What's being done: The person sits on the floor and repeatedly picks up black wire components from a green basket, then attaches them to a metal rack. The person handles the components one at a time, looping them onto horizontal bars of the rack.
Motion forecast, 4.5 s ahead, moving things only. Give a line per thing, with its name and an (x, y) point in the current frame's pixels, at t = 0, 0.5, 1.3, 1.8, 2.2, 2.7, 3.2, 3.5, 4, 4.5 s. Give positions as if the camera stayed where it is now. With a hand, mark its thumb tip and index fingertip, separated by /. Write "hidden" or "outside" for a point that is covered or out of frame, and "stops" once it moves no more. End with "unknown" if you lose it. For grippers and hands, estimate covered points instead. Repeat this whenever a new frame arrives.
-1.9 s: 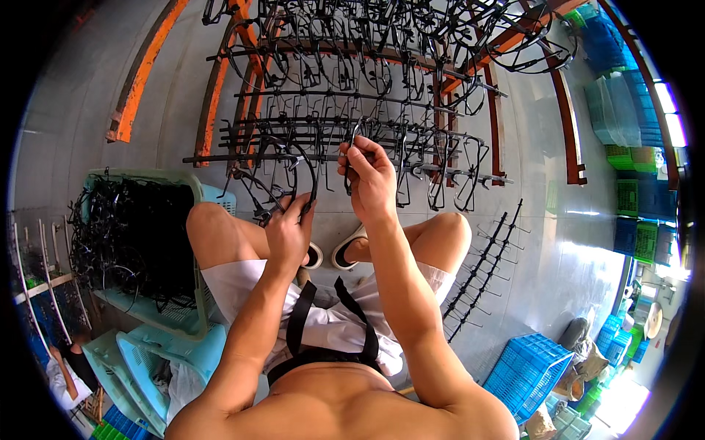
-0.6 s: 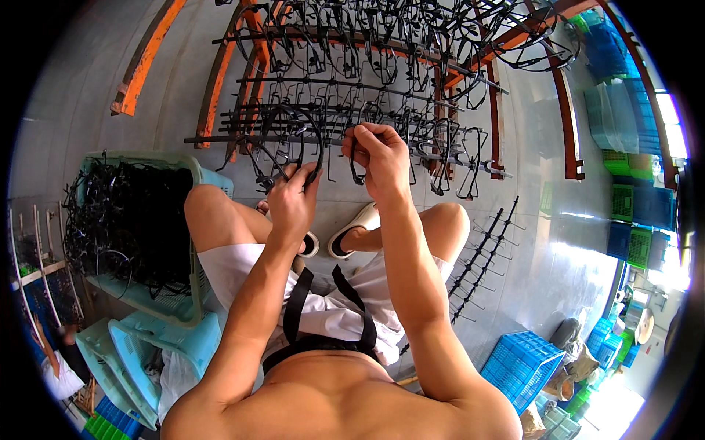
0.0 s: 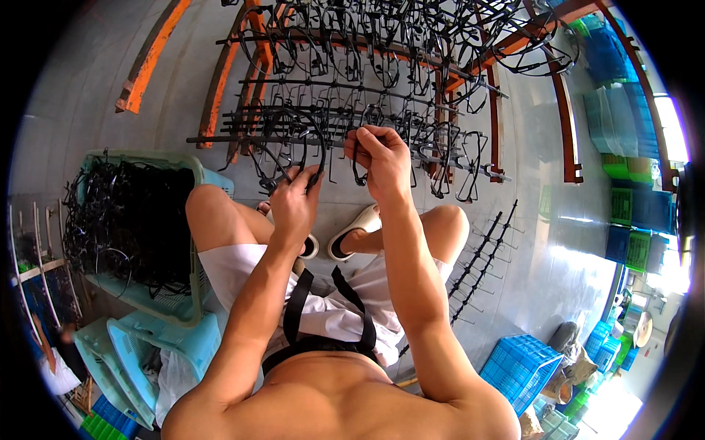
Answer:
bunch of black glasses frames: (287, 147) (286, 151) (254, 221) (195, 211) (216, 197) (221, 184) (217, 185) (213, 175) (216, 177) (217, 186)
black glasses frame: hidden hidden hidden (348, 151) (313, 150) (314, 151) (312, 154) stops
left hand: (319, 175)/(315, 169) (319, 182)/(315, 174) (272, 278)/(273, 262) (220, 260)/(198, 223) (270, 188)/(259, 164) (279, 188)/(277, 180) (274, 186)/(272, 180) (273, 175)/(270, 169) (278, 180)/(274, 174) (265, 204)/(260, 185)
right hand: (363, 128)/(364, 130) (360, 119)/(361, 119) (316, 241)/(312, 220) (402, 113)/(388, 106) (318, 121)/(317, 123) (317, 131)/(318, 130) (311, 138)/(315, 139) (310, 137)/(315, 140) (314, 126)/(316, 130) (320, 163)/(342, 125)

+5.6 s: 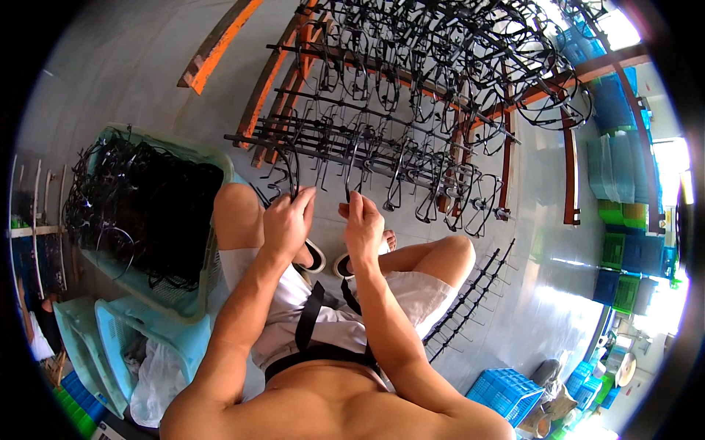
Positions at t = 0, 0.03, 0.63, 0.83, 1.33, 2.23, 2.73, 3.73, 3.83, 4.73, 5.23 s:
bunch of black glasses frames: (279, 176) (279, 175) (274, 261) (267, 253) hidden hidden hidden hidden hidden hidden hidden
black glasses frame: hidden hidden (315, 240) (321, 282) (308, 165) (315, 154) (311, 163) stops
black glasses frame: hidden hidden hidden hidden (216, 193) (225, 170) (226, 165) (255, 243) (259, 262) (270, 165) (266, 160)
left hand: (310, 199)/(314, 188) (309, 200)/(314, 187) (251, 288)/(259, 253) (277, 286)/(289, 273) (270, 198)/(270, 178) (272, 184)/(273, 175) (267, 174)/(267, 164) (288, 281)/(285, 272) (272, 301)/(267, 291) (268, 191)/(262, 179) (264, 187)/(256, 171)
right hand: (355, 196)/(350, 199) (355, 198)/(352, 199) (344, 232)/(346, 226) (357, 248)/(316, 237) (324, 145)/(322, 147) (313, 148)/(313, 149) (311, 154)/(311, 156) (259, 241)/(243, 209) (266, 274)/(264, 254) (277, 137)/(276, 148) (280, 131)/(277, 140)

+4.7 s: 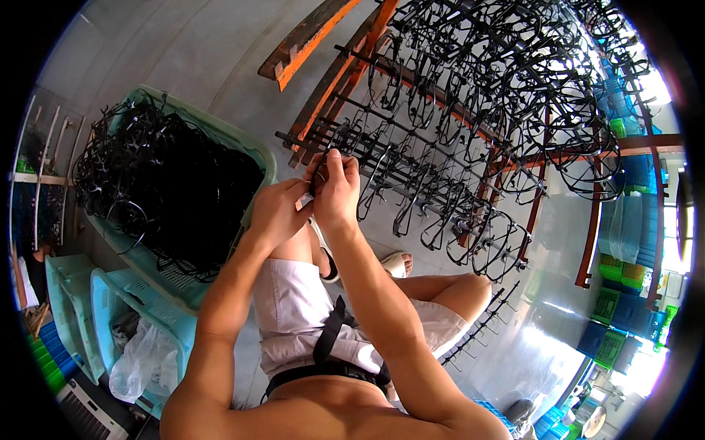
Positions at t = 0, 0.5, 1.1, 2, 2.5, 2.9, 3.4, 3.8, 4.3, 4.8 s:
black glasses frame: (321, 176) (317, 171) (321, 169) (323, 170) (324, 173) (332, 171) (343, 167) (345, 169) (347, 170) (330, 161)
right hand: (336, 150)/(332, 160) (339, 143)/(333, 152) (341, 149)/(335, 159) (338, 150)/(335, 159) (340, 154)/(335, 159) (353, 147)/(346, 150) (356, 142)/(353, 146) (357, 141)/(354, 143) (348, 156)/(348, 158) (340, 270)/(347, 247)

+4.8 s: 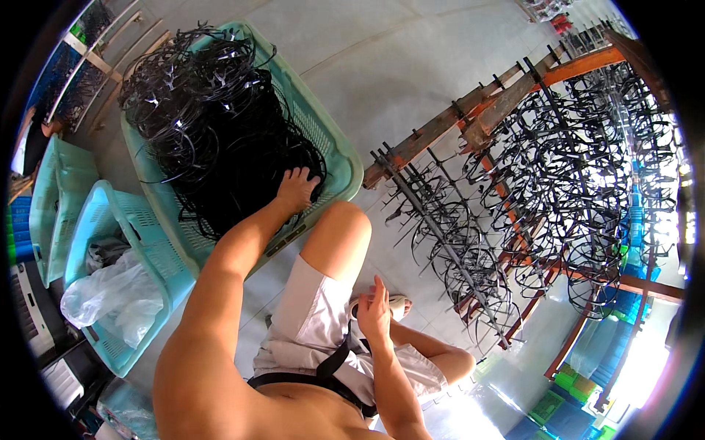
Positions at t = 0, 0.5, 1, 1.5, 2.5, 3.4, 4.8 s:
black glasses frame: hidden (293, 194) (480, 312) (526, 378) (491, 319) (493, 319) (495, 323)
black glasses frame: hidden hidden hidden (281, 169) (416, 327) (417, 321) (451, 350)
left hand: (309, 200)/(312, 178) (299, 214)/(296, 217) (289, 175)/(284, 167) (275, 163)/(271, 176) (449, 314)/(455, 309) (445, 310)/(449, 308) (473, 333)/(469, 328)
right hand: (363, 296)/(378, 278) (362, 239)/(374, 211) (511, 338)/(491, 325) (528, 391)/(528, 384) (511, 335)/(507, 330) (511, 340)/(511, 331) (487, 359)/(500, 357)

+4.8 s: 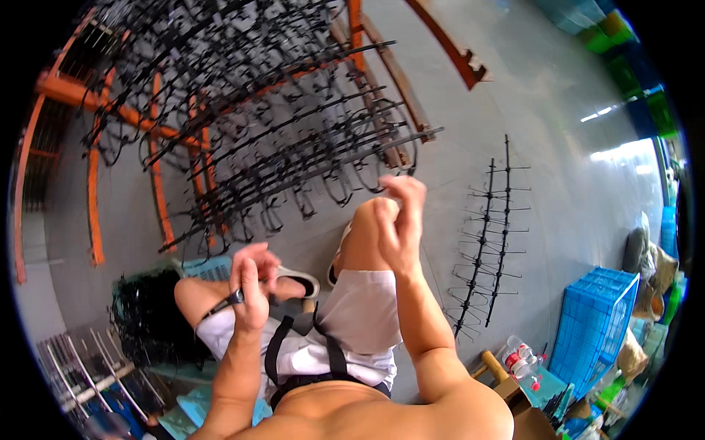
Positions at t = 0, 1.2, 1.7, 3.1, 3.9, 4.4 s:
black glasses frame: (229, 302) (347, 154) (347, 155) hidden hidden hidden
left hand: (243, 259)/(263, 246) (316, 220)/(314, 213) (316, 218)/(313, 212) (309, 250)/(303, 233) (206, 293)/(201, 295) (194, 302)/(194, 304)
right hand: (376, 206)/(386, 180) (355, 138)/(348, 142) (360, 144)/(349, 146) (370, 101)/(376, 112) (314, 114)/(328, 92) (193, 298)/(189, 287)

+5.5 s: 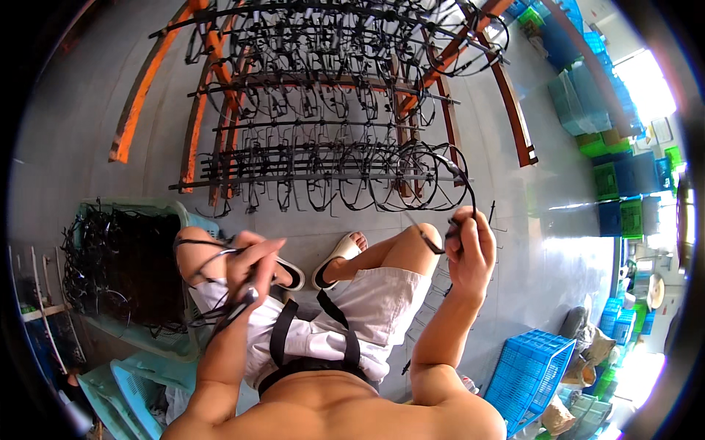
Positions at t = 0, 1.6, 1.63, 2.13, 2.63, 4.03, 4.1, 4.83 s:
bunch of black glasses frames: (220, 284) (290, 252) (288, 251) (266, 254) (276, 261) (277, 224) stops
black glasses frame: (446, 198) (376, 174) stops
black glasses frame: hidden hidden hidden hidden (387, 215) (344, 181) stops
left hand: (279, 255)/(284, 244) (328, 212)/(329, 204) (327, 212)/(327, 205) (278, 231)/(315, 216) (278, 263)/(284, 234) (300, 200)/(296, 190) stops
right hand: (471, 215)/(457, 212) (370, 202)/(375, 186) (370, 204)/(378, 185) (315, 258)/(307, 240) (407, 224)/(395, 224) (329, 213)/(335, 197) (326, 212)/(333, 198) (327, 206)/(329, 196)

